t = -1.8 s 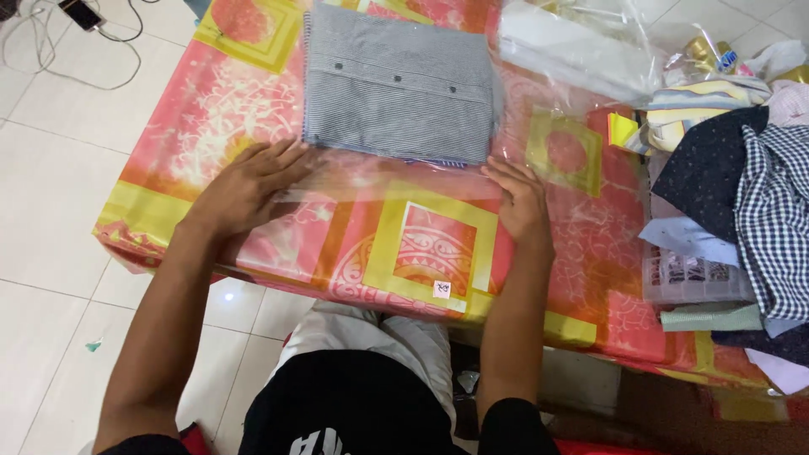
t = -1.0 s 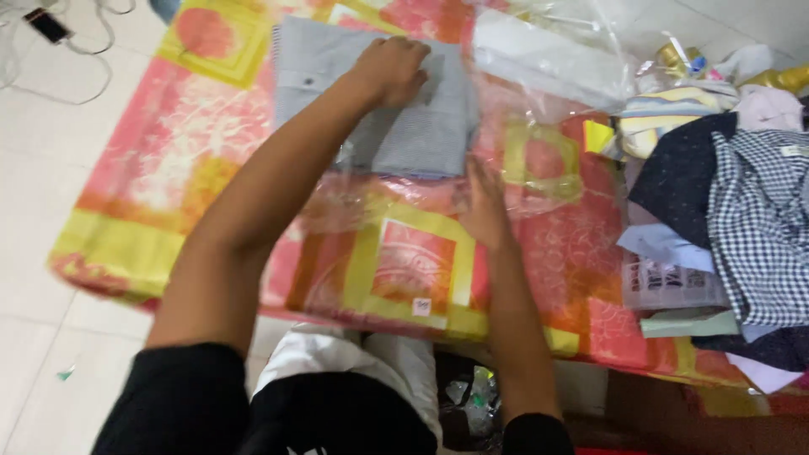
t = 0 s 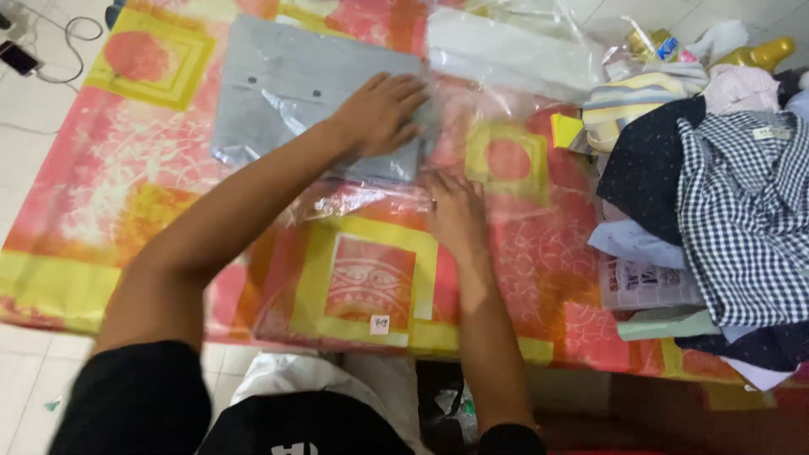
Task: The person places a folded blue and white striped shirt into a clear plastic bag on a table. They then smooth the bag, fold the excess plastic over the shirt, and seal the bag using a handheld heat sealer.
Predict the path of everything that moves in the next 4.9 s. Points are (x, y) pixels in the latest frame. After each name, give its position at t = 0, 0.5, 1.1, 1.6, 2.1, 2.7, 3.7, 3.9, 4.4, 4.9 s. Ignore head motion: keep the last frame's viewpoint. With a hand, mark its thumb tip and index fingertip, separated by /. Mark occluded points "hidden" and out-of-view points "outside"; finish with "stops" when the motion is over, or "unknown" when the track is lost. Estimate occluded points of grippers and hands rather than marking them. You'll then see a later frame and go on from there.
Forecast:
folded striped shirt in clear plastic bag: (324, 101) (318, 105) (326, 105) (329, 108) (325, 103) (328, 109) (321, 167) (324, 169) (340, 178) (343, 182)
left hand: (420, 128)/(428, 92) (438, 138)/(426, 92) (441, 154)/(434, 111) (362, 102)/(376, 74) (367, 122)/(363, 80) (367, 131)/(364, 89) (270, 283)/(281, 228) (217, 283)/(233, 243) (88, 208)/(138, 197) (296, 329)/(289, 280)
right hand: (427, 194)/(422, 174) (403, 236)/(436, 165) (415, 212)/(434, 165) (453, 184)/(478, 147) (374, 112)/(399, 85) (376, 122)/(400, 97) (387, 300)/(396, 239) (431, 275)/(427, 259) (511, 250)/(496, 238) (444, 258)/(452, 245)

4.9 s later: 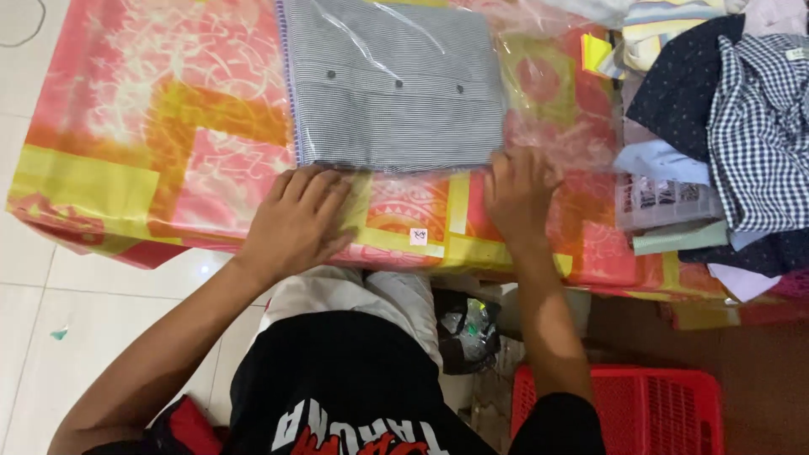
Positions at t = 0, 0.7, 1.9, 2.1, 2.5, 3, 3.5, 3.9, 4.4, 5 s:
folded striped shirt in clear plastic bag: (396, 86) (395, 25) (390, 55) (386, 54) (382, 54) (391, 55) stops
left hand: (351, 234)/(346, 185) (294, 112)/(298, 84) (376, 82)/(373, 38) (456, 75)/(462, 23) (501, 87)/(502, 50) (349, 198)/(359, 134) (258, 155)/(264, 134) (220, 170)/(244, 149) (276, 159)/(283, 121) (306, 172)/(320, 127)
right hand: (488, 171)/(496, 159) (470, 112)/(468, 109) (494, 155)/(496, 121) (477, 154)/(483, 137) (469, 150)/(466, 135) (562, 196)/(560, 193) (583, 209)/(581, 212) (603, 235)/(618, 229) (482, 192)/(479, 166) (454, 201)/(467, 171)

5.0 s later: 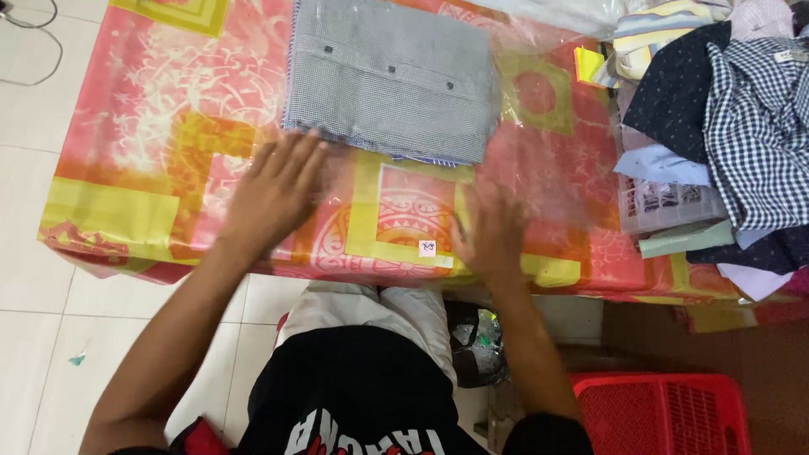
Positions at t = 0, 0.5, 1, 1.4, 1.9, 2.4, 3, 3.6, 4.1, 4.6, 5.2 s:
folded striped shirt in clear plastic bag: (392, 80) (391, 79) (397, 109) (402, 111) (390, 127) (385, 126) (371, 94) (375, 93) (372, 93) (376, 90) (369, 81)
left hand: (315, 188)/(328, 145) (343, 200)/(351, 153) (288, 212)/(321, 199) (278, 180)/(309, 177) (268, 128)/(261, 148) (266, 119)/(255, 146) (247, 86)/(232, 131) (352, 104)/(342, 72) (377, 97)/(361, 93) (377, 101)/(363, 94) (373, 91)/(359, 90)
right hand: (458, 210)/(469, 181) (460, 187)/(451, 167) (486, 219)/(464, 199) (502, 197)/(474, 177) (468, 184)/(469, 204) (475, 163)/(468, 184) (448, 117)/(459, 150) (449, 117)/(459, 147) (448, 116)/(461, 149) (508, 73)/(522, 88) (389, 143)/(394, 99)

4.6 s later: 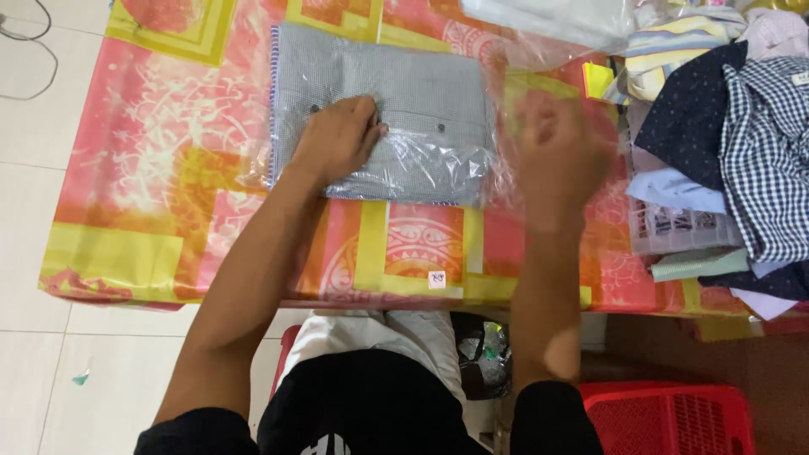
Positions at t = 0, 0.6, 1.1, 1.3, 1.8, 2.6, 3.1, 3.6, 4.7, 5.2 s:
folded striped shirt in clear plastic bag: (382, 119) (374, 111) (372, 99) (367, 100) (372, 96) (349, 87) (354, 86) (364, 93) stops
left hand: (383, 130)/(368, 124) (379, 120)/(364, 119) (358, 100)/(360, 88) (409, 137)/(409, 117) (381, 112)/(379, 109) (375, 97)/(377, 99) (377, 94)/(376, 99) (381, 99)/(380, 100) stops
right hand: (520, 108)/(535, 124) (395, 175)/(400, 129) (405, 153)/(404, 117) (408, 153)/(409, 120) (410, 43)/(415, 23) outside outside outside (434, 118)/(410, 116) (428, 119)/(403, 119)

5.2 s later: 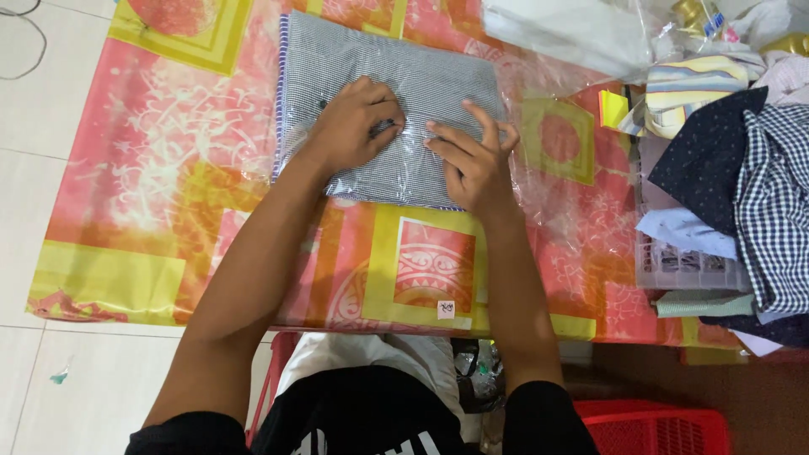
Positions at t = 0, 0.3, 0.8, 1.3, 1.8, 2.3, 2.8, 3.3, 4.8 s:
folded striped shirt in clear plastic bag: (387, 114) (386, 113) (386, 115) (388, 115) (394, 119) (414, 122) (416, 129) (393, 121) (374, 96)
left hand: (401, 128)/(402, 125) (402, 128)/(403, 124) (402, 127)/(403, 124) (401, 129)/(402, 123) (403, 127)/(404, 126) (397, 84)/(390, 92) (408, 104)/(417, 108) (293, 59)/(283, 53) (232, 25)/(236, 37)
right hand: (451, 147)/(425, 145) (449, 147)/(422, 146) (463, 142)/(431, 136) (435, 149)/(426, 124) (481, 135)/(485, 101) (422, 171)/(421, 162) (417, 176)/(425, 160) (445, 161)/(450, 145) outside

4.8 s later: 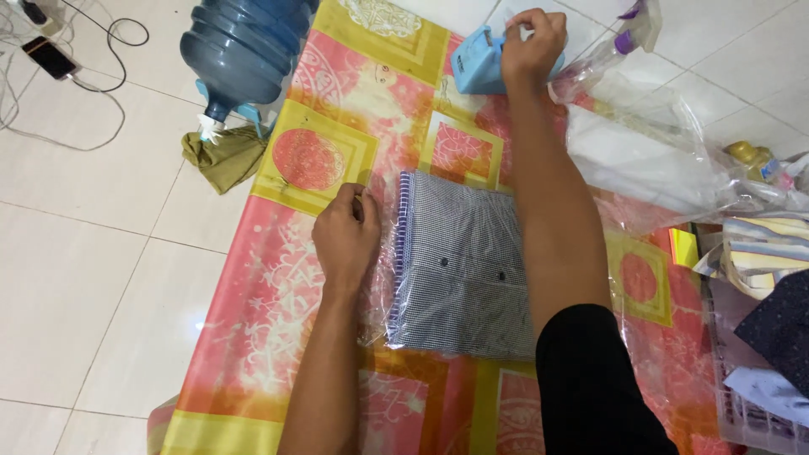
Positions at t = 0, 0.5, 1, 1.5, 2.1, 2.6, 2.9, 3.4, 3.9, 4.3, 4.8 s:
folded striped shirt in clear plastic bag: (496, 268) (493, 268) (497, 270) (494, 271) (510, 300) (509, 297) (505, 295) (494, 287) (490, 279) (491, 279) (493, 272)
left hand: (367, 194)/(366, 200) (369, 195)/(367, 197) (373, 196)/(371, 202) (369, 195)/(363, 203) (392, 257)/(389, 258) (379, 270)/(384, 259) (378, 272)/(383, 258) (377, 263)/(376, 261) (376, 260)/(377, 257) (380, 258)/(377, 253) (379, 249)/(380, 245)
right hand: (516, 29)/(510, 25) (489, 30)/(481, 31) (461, 74)/(468, 78) (483, 207)/(487, 203) (490, 327)/(485, 295) (466, 335)/(465, 297) (464, 349)/(455, 307) (422, 347)/(416, 300) (415, 311)/(412, 282) (416, 306)/(410, 279) (427, 282)/(418, 241)

